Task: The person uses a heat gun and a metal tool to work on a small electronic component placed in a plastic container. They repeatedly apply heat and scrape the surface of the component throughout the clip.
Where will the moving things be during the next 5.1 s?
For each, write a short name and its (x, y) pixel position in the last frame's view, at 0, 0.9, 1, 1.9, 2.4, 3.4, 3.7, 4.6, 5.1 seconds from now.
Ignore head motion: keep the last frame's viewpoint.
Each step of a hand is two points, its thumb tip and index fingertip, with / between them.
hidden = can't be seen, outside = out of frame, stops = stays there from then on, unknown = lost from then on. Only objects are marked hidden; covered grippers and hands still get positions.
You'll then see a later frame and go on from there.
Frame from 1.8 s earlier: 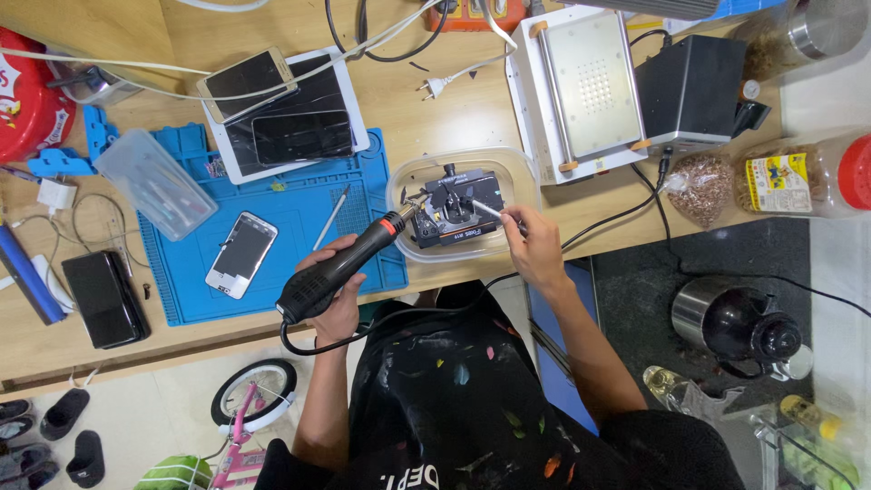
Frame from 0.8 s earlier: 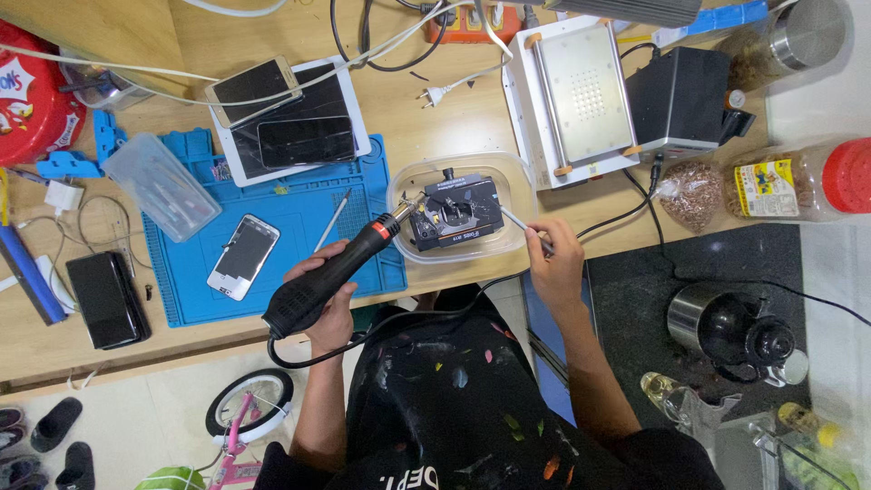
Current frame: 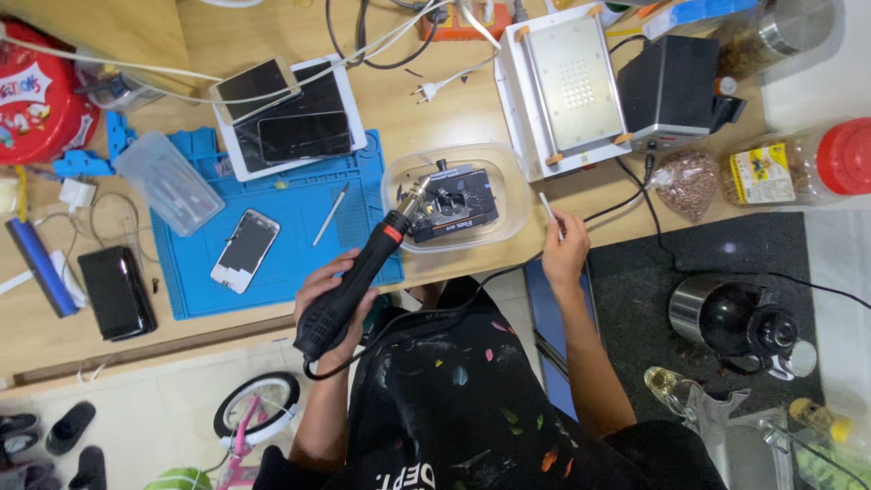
black heat gun with red ring: (359, 276) (347, 301) (343, 307) (339, 299) (342, 288) (340, 283) (340, 282) (341, 275) (341, 273)
silver metal scraping tool: (551, 214) (465, 210) (462, 211) (463, 207) (454, 205) (455, 221) (448, 217) (459, 226) (438, 214)
left hand: (380, 291)/(340, 278) (375, 311)/(330, 312) (372, 314)/(327, 316) (365, 307)/(320, 307) (369, 297)/(327, 293) (366, 288)/(324, 283) (367, 287)/(325, 283) (367, 282)/(325, 276) (366, 283)/(323, 276)
right hand: (553, 219)/(553, 211) (470, 212)/(471, 208) (464, 213)/(466, 208) (469, 209)/(471, 209) (465, 205)/(465, 205) (454, 225)/(456, 221) (455, 219)/(456, 216) (466, 228)/(465, 224) (451, 216)/(451, 212)

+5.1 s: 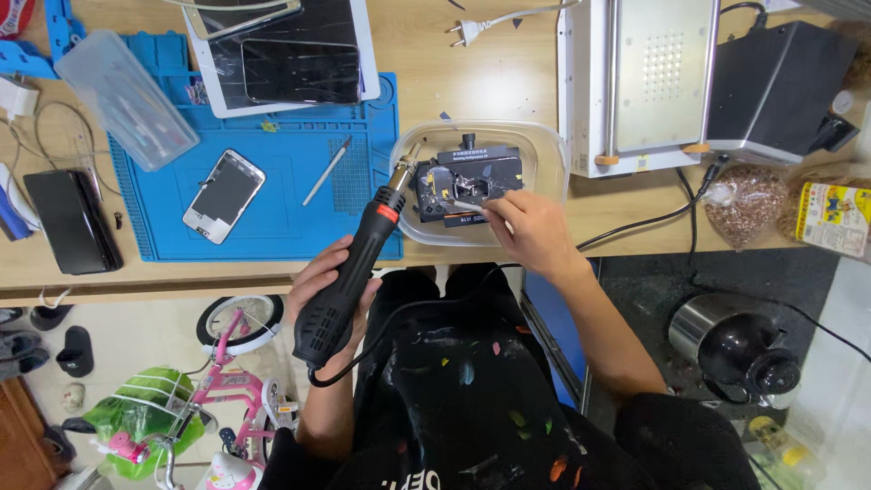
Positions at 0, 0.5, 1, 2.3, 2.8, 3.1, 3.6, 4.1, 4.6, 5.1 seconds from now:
black heat gun with red ring: (355, 271) (351, 280) (354, 262) (354, 265) (364, 267) (367, 267) (381, 266) (387, 263) stops
silver metal scraping tool: (471, 208) (486, 185) (468, 190) (499, 178) (491, 196) (509, 199) (515, 217) (482, 216) (483, 220) (514, 220)
left hand: (382, 284)/(335, 274) (379, 296)/(329, 282) (382, 285)/(327, 272) (379, 288)/(326, 275) (388, 293)/(334, 277) (390, 294)/(340, 275) (401, 290)/(358, 267) (407, 290)/(370, 265) stops
right hand: (486, 213)/(487, 208) (501, 190)/(498, 182) (480, 195)/(479, 186) (508, 184)/(510, 178) (502, 203)/(504, 199) (521, 203)/(521, 199) (520, 227)/(524, 221) (484, 233)/(488, 222) (484, 233)/(488, 225) (516, 232)/(521, 223)

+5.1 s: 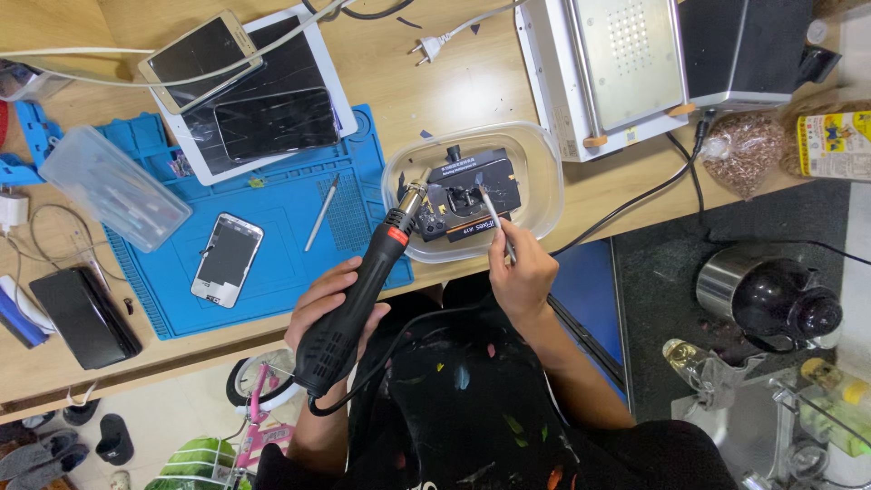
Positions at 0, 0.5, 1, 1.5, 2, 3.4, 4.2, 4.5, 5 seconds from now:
black heat gun with red ring: (363, 289) (361, 292) (294, 298) (299, 300) (304, 300) (310, 294) (306, 290) (308, 290) (315, 286)
silver metal scraping tool: (494, 218) (519, 200) (476, 193) (498, 190) (468, 181) (482, 171) (456, 181) (458, 176) (475, 175)
left hand: (389, 311)/(347, 296) (388, 313)/(343, 299) (322, 307)/(266, 310) (332, 312)/(277, 315) (334, 313)/(281, 317) (340, 308)/(285, 308) (338, 302)/(282, 302) (340, 302)/(283, 304) (347, 298)/(291, 297)
right hand: (498, 230)/(501, 219) (520, 216)/(517, 206) (466, 196)/(472, 186) (489, 195)/(493, 187) (465, 189)/(471, 185) (476, 182)/(477, 177) (451, 189)/(455, 180) (458, 184)/(463, 175) (471, 181)/(474, 178)

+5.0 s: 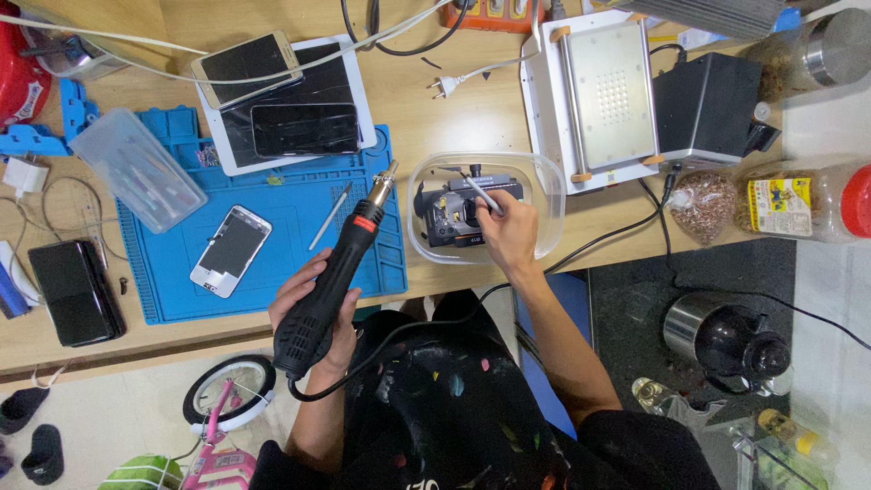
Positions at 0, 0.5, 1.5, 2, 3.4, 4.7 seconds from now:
black heat gun with red ring: (335, 275) (344, 274) (356, 271) (354, 268) (366, 275) (371, 276)
silver metal scraping tool: (483, 195) (497, 232) (482, 198) (484, 193) (461, 211) (456, 212)
left hand: (362, 290)/(312, 283) (370, 291)/(321, 283) (378, 292)/(330, 277) (374, 288)/(331, 273) (387, 293)/(350, 278) (396, 292)/(360, 275)
right hand: (480, 200)/(482, 198) (501, 240)/(503, 232) (493, 207)/(494, 198) (495, 199)/(492, 192) (470, 219)/(470, 209) (470, 228)/(465, 211)

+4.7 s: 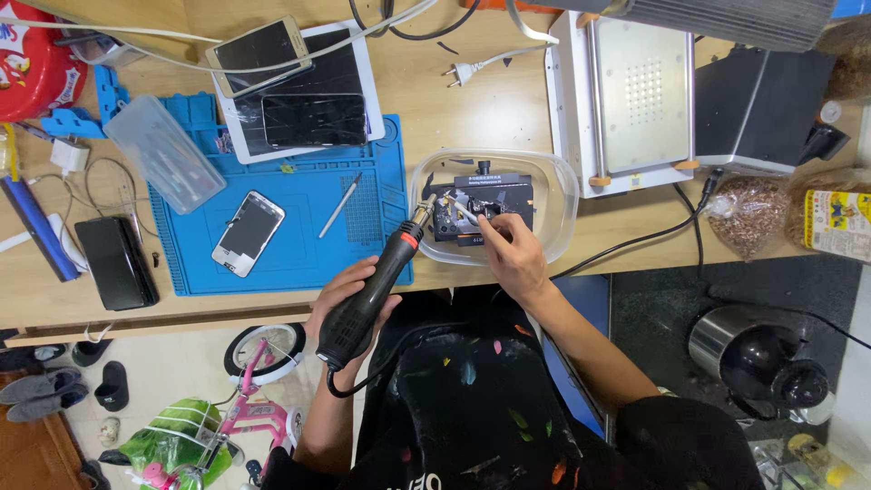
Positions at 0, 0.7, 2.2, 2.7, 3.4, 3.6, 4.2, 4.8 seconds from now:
silver metal scraping tool: (470, 216) (469, 218) (463, 220) (458, 221) (460, 224) (463, 223) (477, 203) (455, 180)
right hand: (484, 232)/(479, 216) (482, 237)/(477, 220) (483, 245)/(468, 222) (475, 242)/(465, 225) (470, 237)/(475, 230) (470, 234)/(472, 224) (496, 207)/(487, 196) (485, 168)/(467, 166)

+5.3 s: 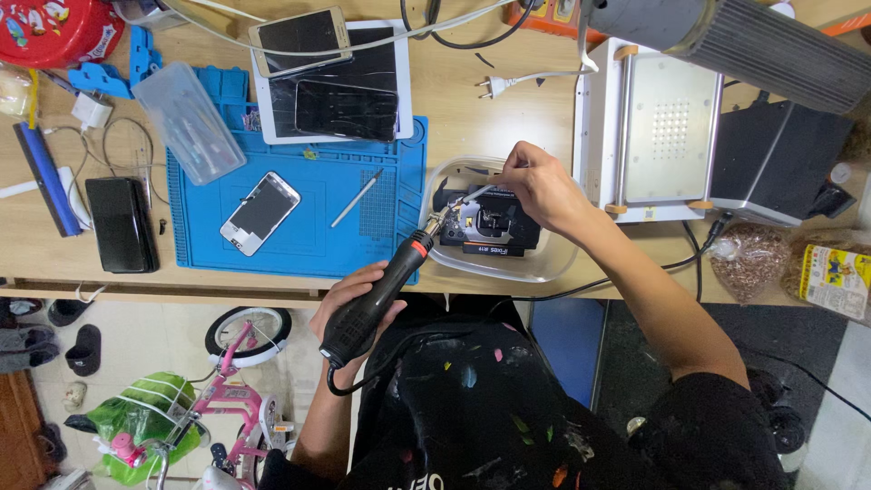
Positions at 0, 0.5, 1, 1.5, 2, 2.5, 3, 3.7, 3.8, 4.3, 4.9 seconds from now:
silver metal scraping tool: (478, 193) (476, 194) (475, 193) (469, 198) (468, 198) (474, 193) (468, 195) (473, 196) (489, 194) (504, 222) (525, 265)
right hand: (505, 186)/(493, 181) (502, 192)/(487, 187) (498, 188)/(482, 183) (494, 190)/(479, 190) (491, 190)/(477, 189) (487, 192)/(481, 180) (479, 191)/(480, 185) (488, 189)/(488, 184) (507, 192)/(507, 183) (515, 228)/(522, 224) (533, 282)/(541, 271)

